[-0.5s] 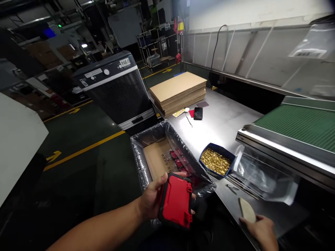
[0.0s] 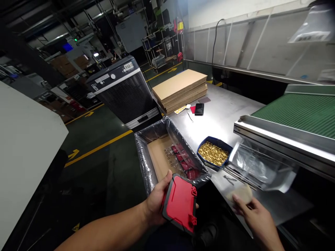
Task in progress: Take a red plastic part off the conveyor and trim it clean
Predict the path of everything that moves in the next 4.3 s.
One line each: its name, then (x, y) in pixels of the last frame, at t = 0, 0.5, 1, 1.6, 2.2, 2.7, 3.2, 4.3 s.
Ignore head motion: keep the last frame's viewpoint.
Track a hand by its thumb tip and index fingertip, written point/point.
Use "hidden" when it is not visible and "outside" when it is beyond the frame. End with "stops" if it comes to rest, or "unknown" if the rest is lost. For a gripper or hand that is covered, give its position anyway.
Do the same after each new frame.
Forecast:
red and black plastic housing: (181, 203) (205, 227) (219, 242) (224, 244) (223, 204) (195, 156) (190, 159) (212, 174)
beige half-round pad: (241, 195) outside outside outside (258, 206) (257, 198) stops
small metal clippers: (229, 179) (229, 179) (229, 179) (229, 179) (229, 179) (229, 179) (227, 187) (238, 173)
left hand: (169, 169)/(191, 184) (199, 186)/(210, 197) (220, 200)/(221, 204) (211, 194)/(234, 213) (209, 166)/(230, 176) (189, 142)/(204, 149) (184, 141)/(202, 149) (202, 150)/(221, 162)
right hand: (231, 196)/(233, 197) (236, 245)/(233, 237) outside outside/(264, 245) (257, 205)/(267, 211) (232, 181)/(233, 178) (226, 181)/(226, 182) (236, 178)/(242, 168)

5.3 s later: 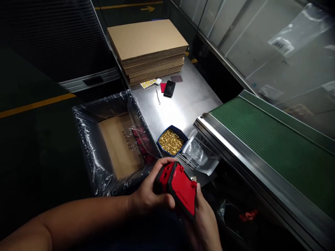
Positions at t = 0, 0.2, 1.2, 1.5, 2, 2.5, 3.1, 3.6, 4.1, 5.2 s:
red and black plastic housing: (178, 188) (186, 188) (187, 196) (188, 199) (188, 214) (176, 214) (153, 210) (162, 203) (156, 213) (160, 204)
small metal clippers: hidden hidden (213, 212) (216, 220) (217, 202) (218, 188) (262, 179) (184, 184) (164, 190) (172, 189)
left hand: (174, 207)/(174, 161) (171, 229)/(170, 167) (186, 242)/(197, 176) (186, 246)/(198, 174) (187, 234)/(201, 184) (169, 224)/(181, 180) (160, 178)/(153, 185) (157, 165)/(175, 182) (154, 167)/(173, 180) (153, 164)/(175, 172)
right hand: (197, 180)/(187, 183) (207, 179)/(198, 179) (197, 202)/(196, 188) (197, 208)/(197, 190) (237, 204)/(219, 192) (216, 193)/(215, 186) (261, 177)/(269, 180) (185, 189)/(184, 188) (163, 199)/(161, 192) (171, 197)/(170, 194)

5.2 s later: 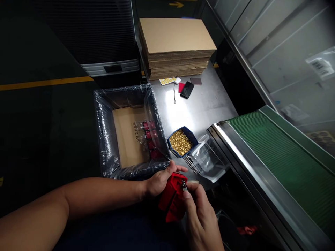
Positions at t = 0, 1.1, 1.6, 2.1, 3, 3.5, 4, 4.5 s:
red and black plastic housing: (173, 197) (174, 199) (175, 202) (176, 202) (186, 193) (192, 193) (195, 196) (209, 241)
small metal clippers: (184, 186) (180, 181) (181, 180) (184, 180) (203, 181) (215, 182) (237, 190) (249, 235)
left hand: (173, 159)/(187, 171) (175, 156)/(190, 172) (179, 156)/(193, 178) (180, 154)/(197, 180) (176, 155)/(189, 175) (197, 195)/(201, 183) (196, 213)/(198, 188) outside/(196, 230)
right hand: (185, 193)/(181, 190) (186, 192)/(182, 178) (190, 191)/(185, 177) (192, 191)/(187, 175) unknown

